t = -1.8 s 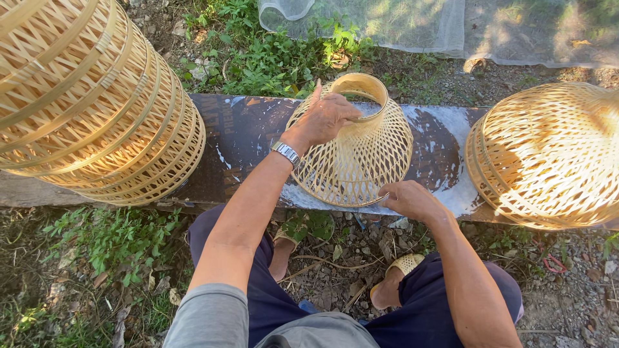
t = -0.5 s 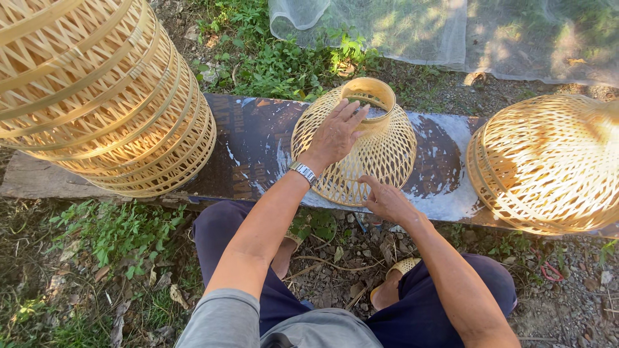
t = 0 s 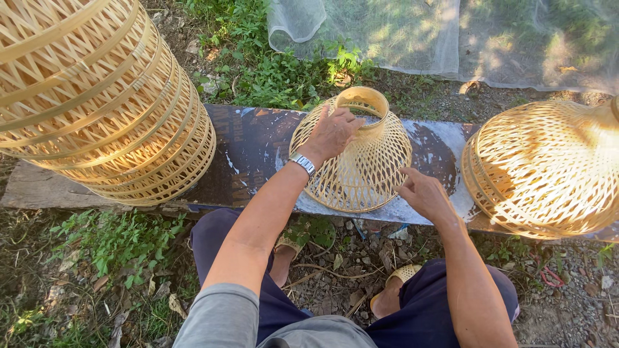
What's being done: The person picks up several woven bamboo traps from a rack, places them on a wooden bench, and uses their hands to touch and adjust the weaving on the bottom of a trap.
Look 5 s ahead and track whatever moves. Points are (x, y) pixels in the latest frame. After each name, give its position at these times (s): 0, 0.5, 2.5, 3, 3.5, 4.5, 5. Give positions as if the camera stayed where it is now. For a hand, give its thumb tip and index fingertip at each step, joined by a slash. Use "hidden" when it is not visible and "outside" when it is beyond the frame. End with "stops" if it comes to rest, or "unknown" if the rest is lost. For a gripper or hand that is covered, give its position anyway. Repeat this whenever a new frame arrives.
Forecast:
woven bamboo trap: (352, 155) (306, 150) outside outside outside hidden hidden
woven bamboo trap: (549, 166) (549, 166) (549, 166) (549, 166) (549, 166) (563, 117) (556, 122)
left hand: (350, 136)/(360, 122) (301, 124)/(304, 123) outside outside unknown
right hand: (394, 190)/(401, 169) (409, 203)/(416, 183) unknown

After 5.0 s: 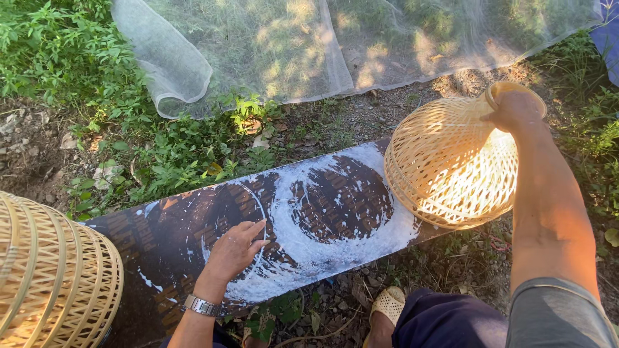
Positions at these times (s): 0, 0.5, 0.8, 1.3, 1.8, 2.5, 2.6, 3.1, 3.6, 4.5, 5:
woven bamboo trap: (459, 158) (434, 143) (292, 261) (259, 297) (296, 268) (310, 253) (308, 256) (292, 262) (283, 266) (279, 268) (278, 271)
left hand: (265, 242)/(263, 221) (258, 241)/(255, 219) (248, 237)/(244, 216) (245, 232)/(239, 212) (320, 183)/(320, 159) (314, 179)/(318, 165) (314, 179)/(319, 165) (305, 180)/(307, 175) (296, 186)/(298, 181) stops
right hand: (481, 120)/(497, 113) (455, 109)/(469, 99) (339, 170)/(344, 169) (342, 216)/(342, 200) (331, 257)/(326, 230) (335, 255)/(324, 232) (332, 257)/(323, 234) (334, 247)/(333, 234) (335, 254)/(327, 234) (328, 260)/(316, 239) (326, 266)/(314, 241)

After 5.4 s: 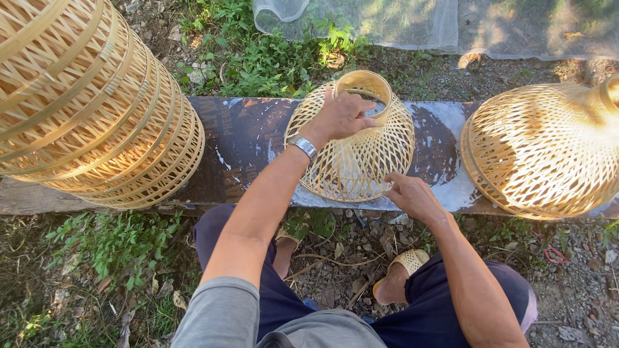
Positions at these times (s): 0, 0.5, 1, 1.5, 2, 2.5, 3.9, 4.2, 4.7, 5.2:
left hand: (371, 122)/(371, 112) (372, 119)/(372, 119) (363, 118)/(365, 116) (358, 118)/(362, 115) (356, 117)/(360, 114) (353, 121)/(357, 116) (354, 125)/(353, 117) (354, 125)/(353, 118) (353, 128)/(352, 121) (327, 174)/(322, 173)
right hand: (385, 193)/(387, 179) (364, 203)/(357, 178) (359, 218)/(350, 186) (374, 201)/(371, 178) (365, 200)/(360, 177) (366, 203)/(358, 178) (356, 206)/(346, 181) (351, 207)/(341, 182) (351, 205)/(345, 183) (351, 190)/(359, 188)

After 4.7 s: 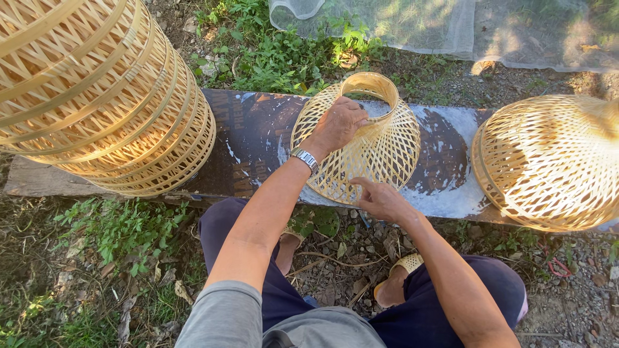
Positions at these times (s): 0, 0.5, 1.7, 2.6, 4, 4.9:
woven bamboo trap: (356, 142) (358, 140) (357, 139) (355, 139) (352, 139) (341, 142)
left hand: (367, 125)/(366, 118) (338, 170)/(333, 170) (335, 184)/(336, 177) (366, 117)/(372, 112) (369, 119)/(366, 119) (357, 121)/(365, 120)
right hand: (360, 203)/(355, 181) (361, 188)/(368, 186) (364, 189)/(365, 189) (404, 187)/(408, 181) (366, 193)/(365, 179) (374, 195)/(373, 183)

